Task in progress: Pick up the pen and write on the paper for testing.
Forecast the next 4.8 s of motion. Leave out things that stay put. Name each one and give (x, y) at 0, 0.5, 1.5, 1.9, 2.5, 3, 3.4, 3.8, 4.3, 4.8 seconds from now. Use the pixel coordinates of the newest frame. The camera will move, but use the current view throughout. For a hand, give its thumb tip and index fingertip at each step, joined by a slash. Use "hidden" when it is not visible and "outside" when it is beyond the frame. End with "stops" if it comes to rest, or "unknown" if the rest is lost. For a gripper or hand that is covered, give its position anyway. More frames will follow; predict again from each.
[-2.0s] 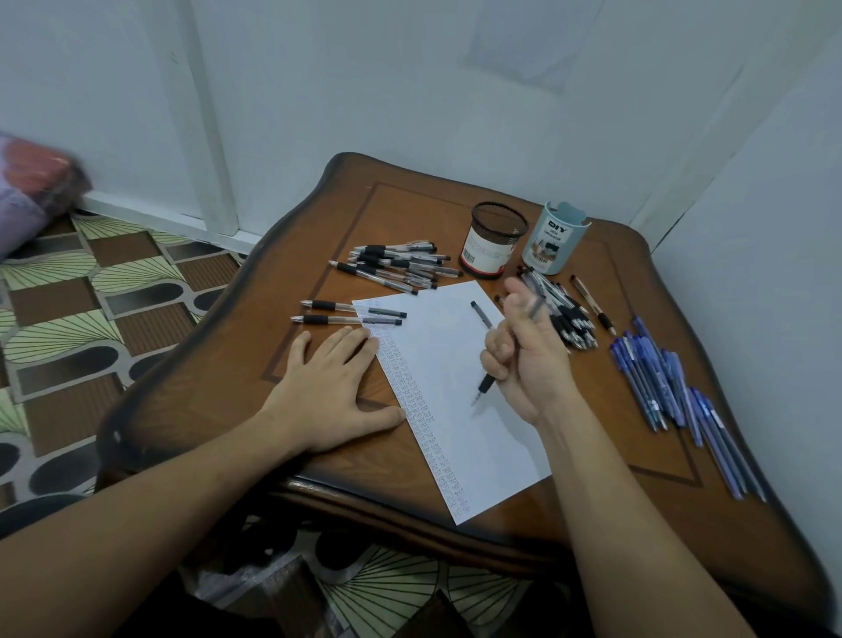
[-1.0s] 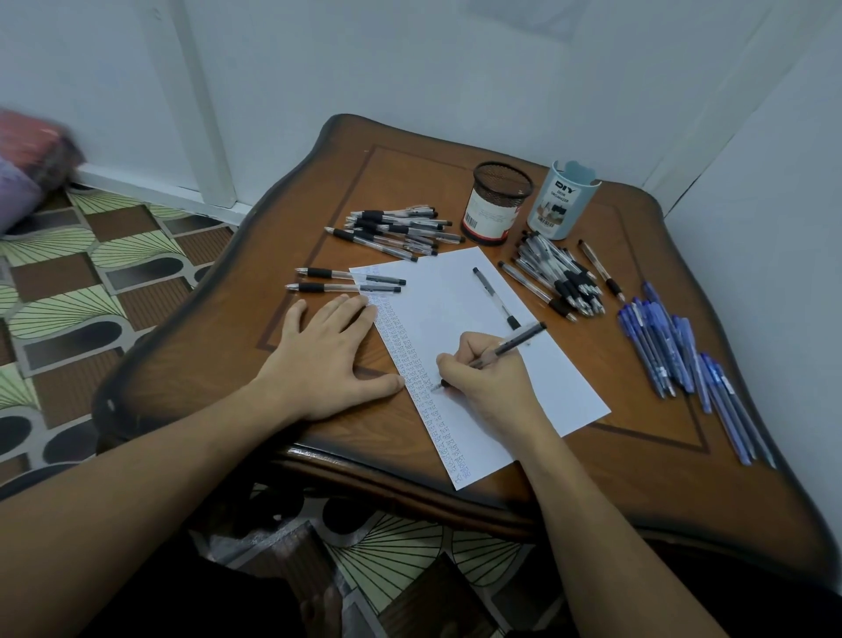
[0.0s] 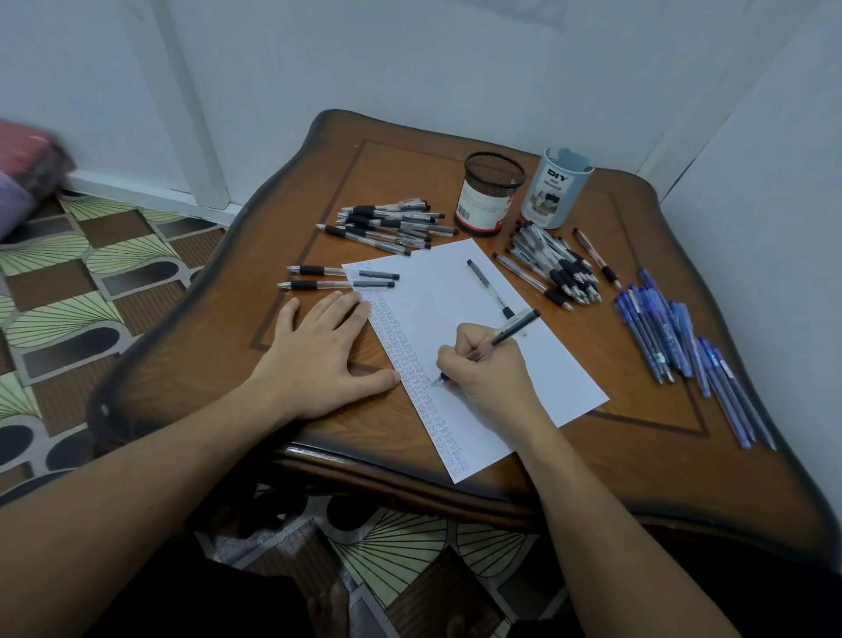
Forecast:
clear pen with black grip: (488, 346) (491, 346) (488, 337) (507, 305) (507, 271) hidden hidden hidden hidden hidden
clear pen with black grip: (495, 293) (495, 293) (495, 293) (495, 293) (481, 255) (496, 250) hidden hidden hidden hidden
clear pen with black grip: (343, 272) (343, 272) (343, 272) (343, 272) (343, 272) (343, 272) (343, 272) (343, 272) (343, 272) (388, 251)
right hand: (439, 354)/(478, 368) (443, 353)/(479, 368) (488, 293)/(459, 293) (503, 274)/(476, 285) (493, 283)/(492, 277) (513, 282)/(500, 281) (528, 283)/(513, 268) (522, 283)/(513, 268) (415, 267)/(399, 260) (433, 241)/(426, 246)

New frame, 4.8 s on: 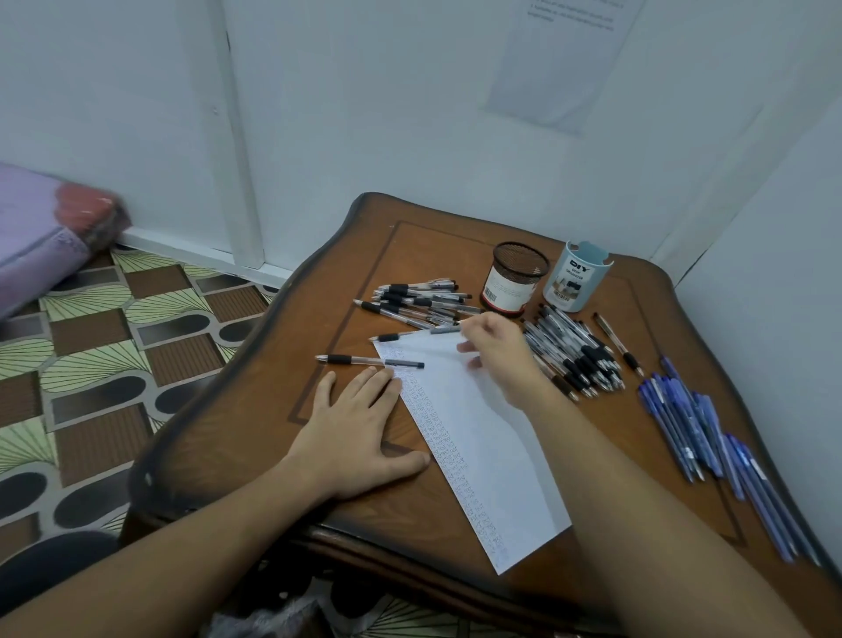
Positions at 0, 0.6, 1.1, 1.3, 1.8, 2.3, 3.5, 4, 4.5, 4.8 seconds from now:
clear pen with black grip: (422, 333) (547, 387) (552, 415) (538, 423) (527, 440) (525, 443) (531, 442) (533, 440) (560, 423) (527, 412)
left hand: (428, 452)/(401, 371) (430, 452)/(418, 374) (431, 457)/(417, 384) stops
right hand: (465, 326)/(459, 330) (567, 330)/(554, 320) (595, 368)/(520, 395) (512, 402)/(502, 415) (472, 440)/(504, 462) (472, 444)/(511, 461) (480, 446)/(519, 455) (480, 445)/(521, 456) (530, 387)/(509, 413) (528, 376)/(489, 381)

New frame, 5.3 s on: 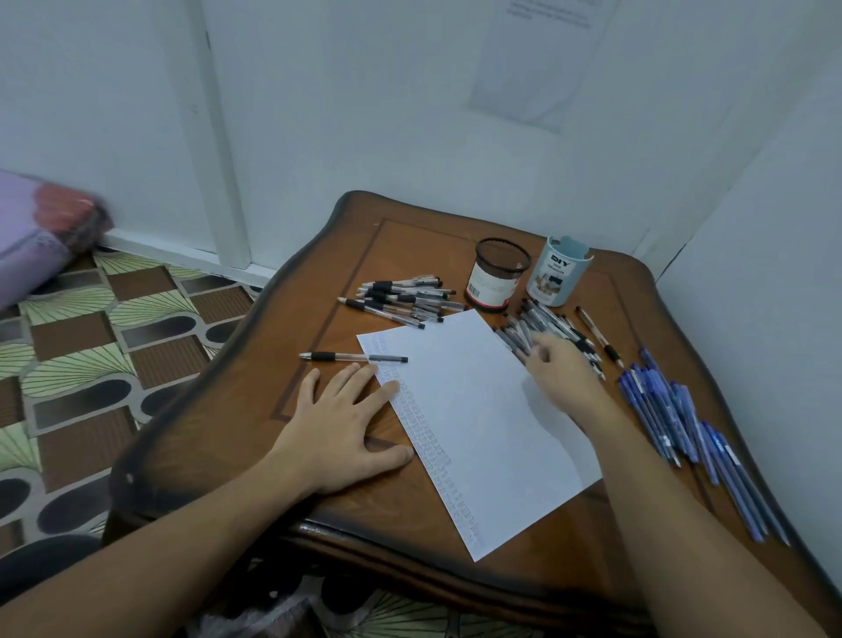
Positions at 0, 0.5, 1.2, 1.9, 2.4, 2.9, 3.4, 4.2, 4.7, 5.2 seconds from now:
clear pen with black grip: (354, 358) (354, 358) (382, 345) (513, 390) (505, 388) (513, 426) stops
right hand: (533, 356)/(518, 353) (540, 342)/(524, 335) (427, 337)/(423, 343) (514, 328)/(505, 325) (519, 359)/(474, 382) (448, 427)/(477, 447) (455, 434)/(491, 451) (460, 434)/(500, 447) (465, 433)/(505, 444) (467, 427)/(506, 443)

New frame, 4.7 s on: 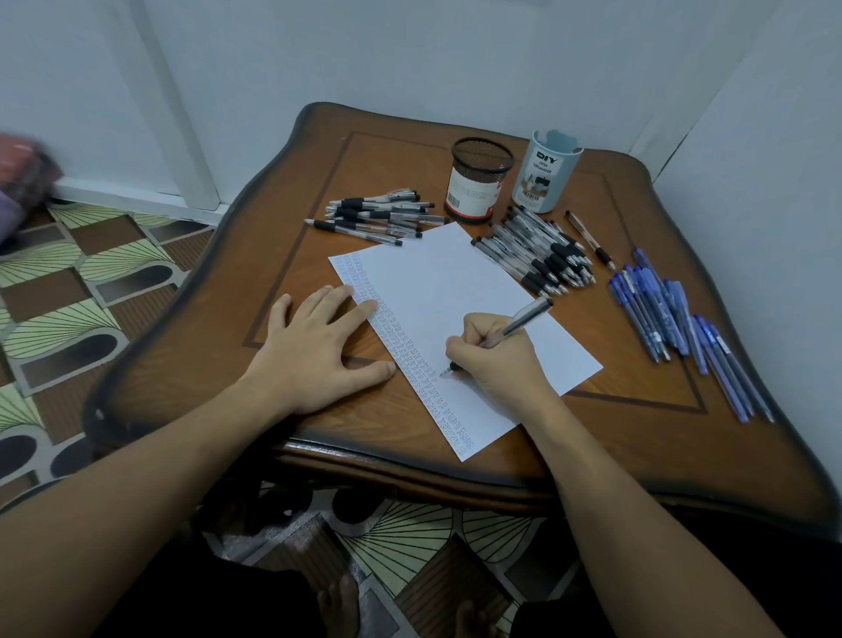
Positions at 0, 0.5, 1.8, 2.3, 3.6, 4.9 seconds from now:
clear pen with black grip: (497, 337) (496, 335) (503, 315) (491, 287) hidden hidden
clear pen with black grip: (353, 233) (353, 233) (353, 233) (353, 233) (361, 233) (489, 313)
right hand: (448, 348)/(488, 354) (450, 343)/(489, 352) (509, 268)/(471, 287) (486, 248)/(461, 261) (393, 242)/(391, 241) (524, 259)/(468, 295)

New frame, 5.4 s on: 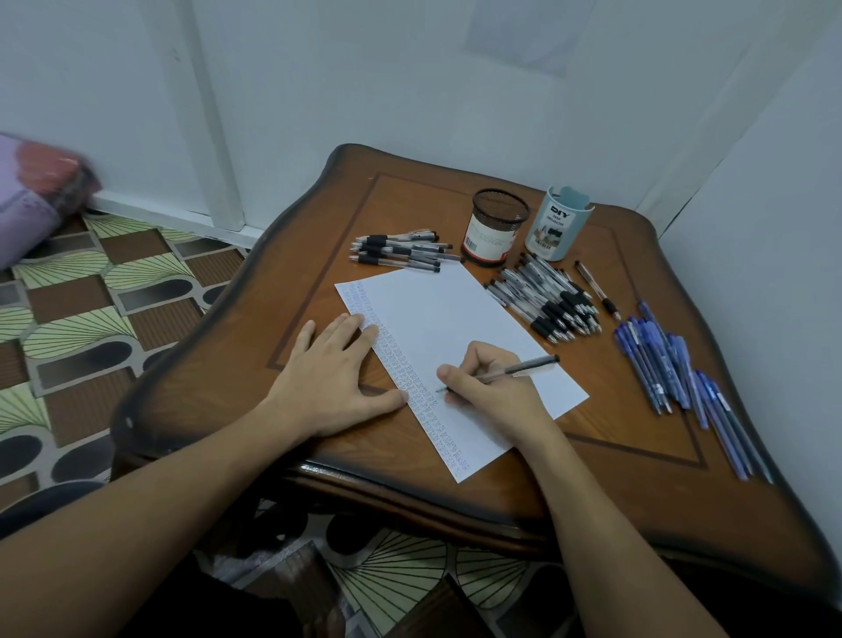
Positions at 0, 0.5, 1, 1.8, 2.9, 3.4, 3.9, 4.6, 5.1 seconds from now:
clear pen with black grip: (499, 374) (493, 376) (495, 376) (498, 378) (501, 362) (493, 312) (518, 278) hidden hidden
clear pen with black grip: (395, 263) (395, 263) (395, 263) (395, 263) (395, 263) (395, 263) (395, 263) (407, 270) (502, 287)
right hand: (434, 365)/(454, 387) (437, 383)/(468, 400) (442, 385)/(476, 400) (447, 383)/(480, 397) (503, 315)/(470, 331) (490, 300)/(478, 279) (530, 292)/(516, 275) (439, 279)/(436, 288) (512, 256)/(508, 242)

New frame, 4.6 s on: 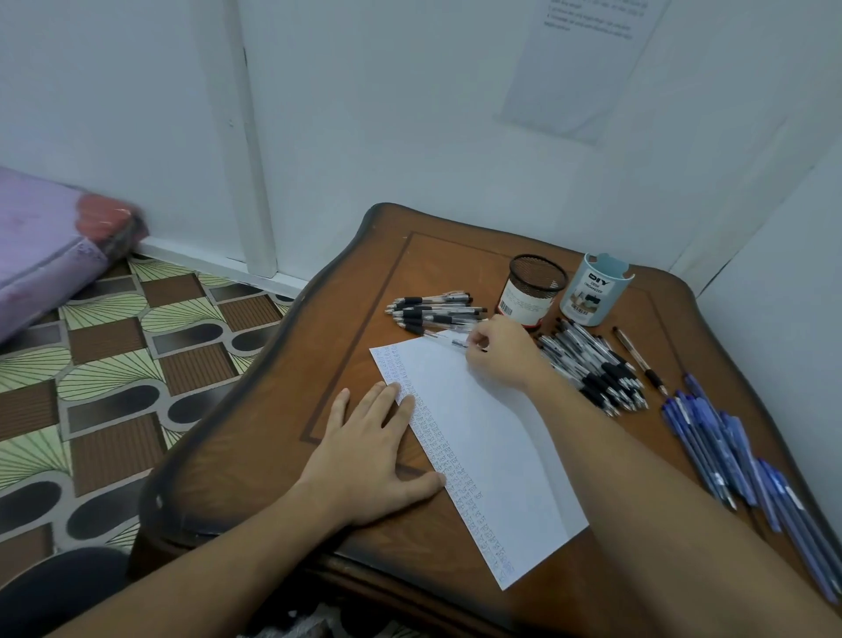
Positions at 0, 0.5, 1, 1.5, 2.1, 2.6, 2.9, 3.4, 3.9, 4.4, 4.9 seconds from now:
clear pen with black grip: (445, 338) (551, 368) (580, 428) (547, 472) stops
right hand: (476, 347)/(473, 356) (558, 333)/(554, 319) (583, 372)/(527, 400) (476, 449)/(491, 473) (485, 474)/(516, 496) (490, 470)/(520, 492) (491, 469)/(523, 492) stops

